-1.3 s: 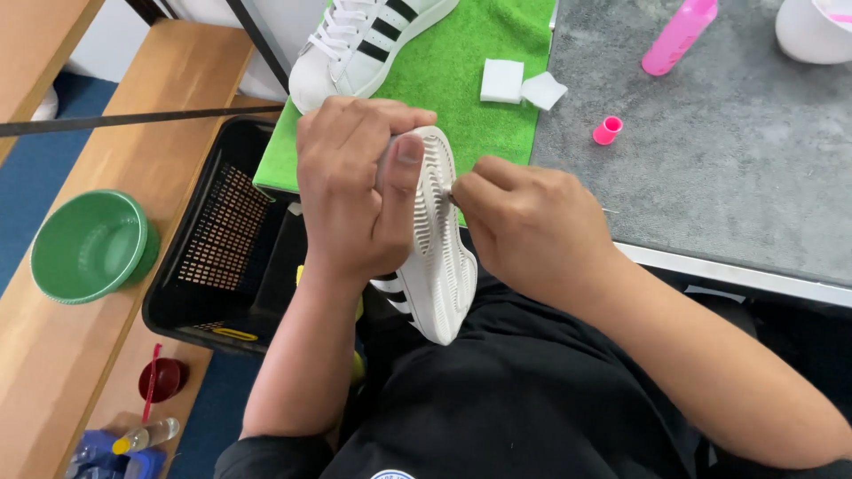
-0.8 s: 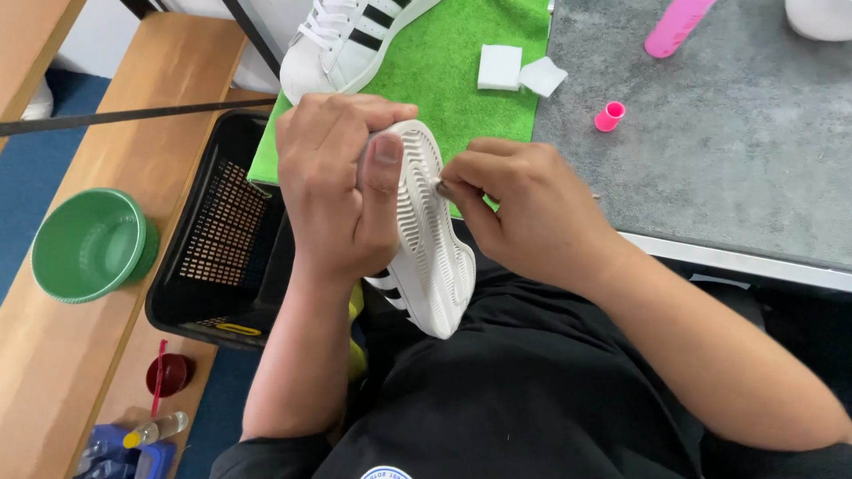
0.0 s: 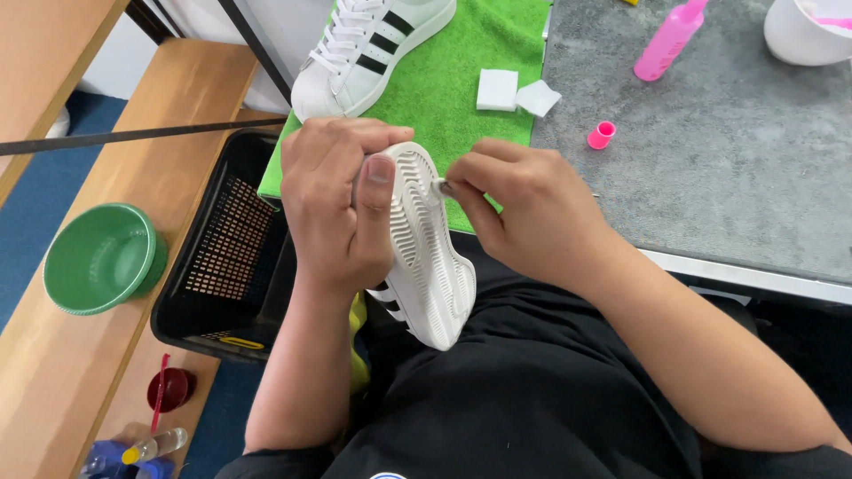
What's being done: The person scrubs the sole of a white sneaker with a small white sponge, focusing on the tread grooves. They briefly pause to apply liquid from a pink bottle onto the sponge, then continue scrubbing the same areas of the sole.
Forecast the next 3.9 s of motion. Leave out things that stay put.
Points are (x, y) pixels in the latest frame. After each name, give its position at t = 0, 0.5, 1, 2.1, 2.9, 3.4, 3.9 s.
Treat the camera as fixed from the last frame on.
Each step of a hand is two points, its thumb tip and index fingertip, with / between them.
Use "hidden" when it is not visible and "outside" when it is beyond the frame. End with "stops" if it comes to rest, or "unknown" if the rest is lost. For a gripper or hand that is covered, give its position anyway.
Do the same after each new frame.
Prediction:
small white sponge on a thin metal tool: (438, 186) (435, 174) (427, 195) (438, 173) stops
left hand: (376, 158)/(409, 141) (383, 156)/(407, 140) (369, 155)/(400, 141) (356, 145)/(395, 134) (367, 153)/(398, 138) (374, 155)/(400, 139) (387, 150)/(407, 138)
right hand: (451, 181)/(455, 190) (479, 180)/(472, 195) (434, 192)/(444, 210) (448, 176)/(451, 174) (458, 173)/(465, 187) (479, 174)/(464, 165) (469, 178)/(468, 188)

